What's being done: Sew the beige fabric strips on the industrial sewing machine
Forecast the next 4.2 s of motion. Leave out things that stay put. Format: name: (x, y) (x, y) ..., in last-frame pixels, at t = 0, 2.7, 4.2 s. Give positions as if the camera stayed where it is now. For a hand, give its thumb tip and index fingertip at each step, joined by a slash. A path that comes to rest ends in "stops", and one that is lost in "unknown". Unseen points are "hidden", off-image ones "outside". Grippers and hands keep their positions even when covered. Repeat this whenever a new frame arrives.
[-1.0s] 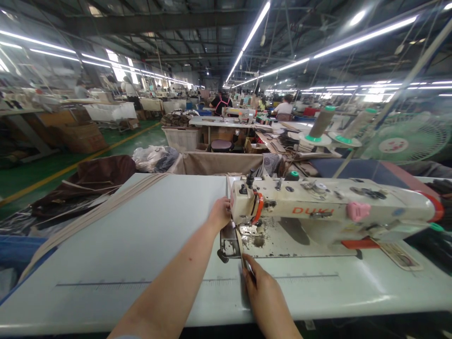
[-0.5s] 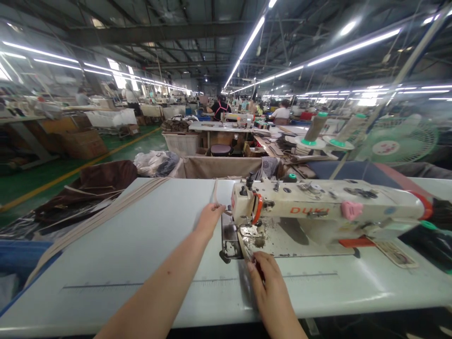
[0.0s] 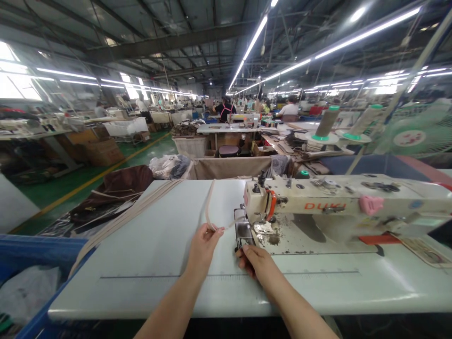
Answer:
beige fabric strip: (208, 202) (128, 214) hidden
beige fabric strip: (255, 239) (255, 239) (260, 258)
dark red thread snips: (242, 252) (262, 275) (297, 265)
left hand: (223, 229)/(217, 231) (69, 260)/(67, 273) (254, 258)/(256, 239)
right hand: (240, 241)/(237, 254) (265, 271)/(258, 251) (294, 260)/(294, 248)

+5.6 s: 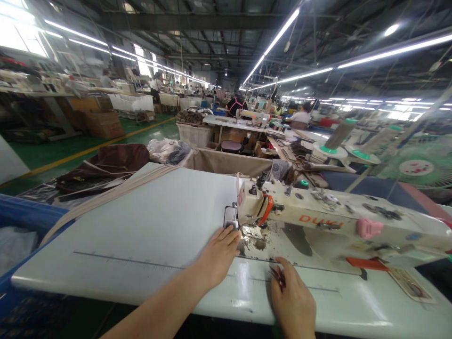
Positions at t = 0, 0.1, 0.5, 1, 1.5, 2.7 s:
beige fabric strip: (238, 196) (238, 190) (238, 186) (234, 187) (230, 189) hidden
left hand: (237, 249)/(242, 235) (236, 246)/(242, 234) (233, 234)/(240, 230) (239, 223)/(244, 219) (236, 227)/(235, 228) unknown
right hand: (278, 271)/(277, 259) (279, 271)/(277, 259) (280, 274)/(276, 260) (280, 277)/(276, 263) (280, 278)/(276, 264) (282, 280)/(276, 265)

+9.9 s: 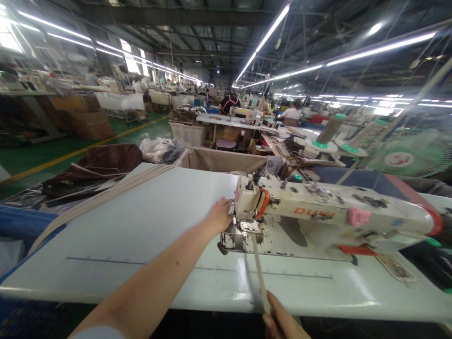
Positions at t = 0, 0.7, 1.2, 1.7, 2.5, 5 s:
beige fabric strip: (235, 175) (237, 175) (236, 174) (227, 179) (200, 204) hidden
beige fabric strip: hidden (242, 259) (242, 255) (244, 256) (240, 239) hidden
dark red thread snips: hidden (257, 288) (255, 283) (260, 277) (220, 251) hidden
left hand: (231, 214)/(235, 206) (235, 214)/(238, 212) (234, 210)/(240, 208) (228, 199)/(225, 204) (198, 238)/(197, 237) unknown

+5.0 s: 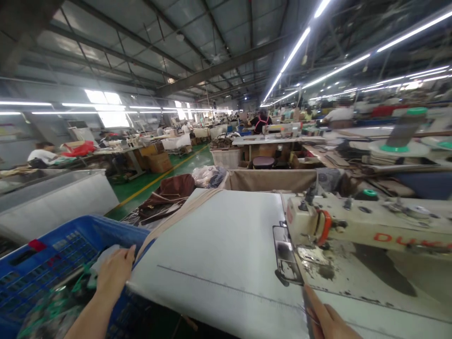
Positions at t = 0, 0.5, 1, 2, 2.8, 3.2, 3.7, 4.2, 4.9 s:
beige fabric strip: hidden hidden (303, 280) (304, 281) (285, 216) (284, 210) (282, 204) (273, 208) (267, 211)
dark red thread snips: hidden hidden (314, 328) (381, 324) (377, 323) stops

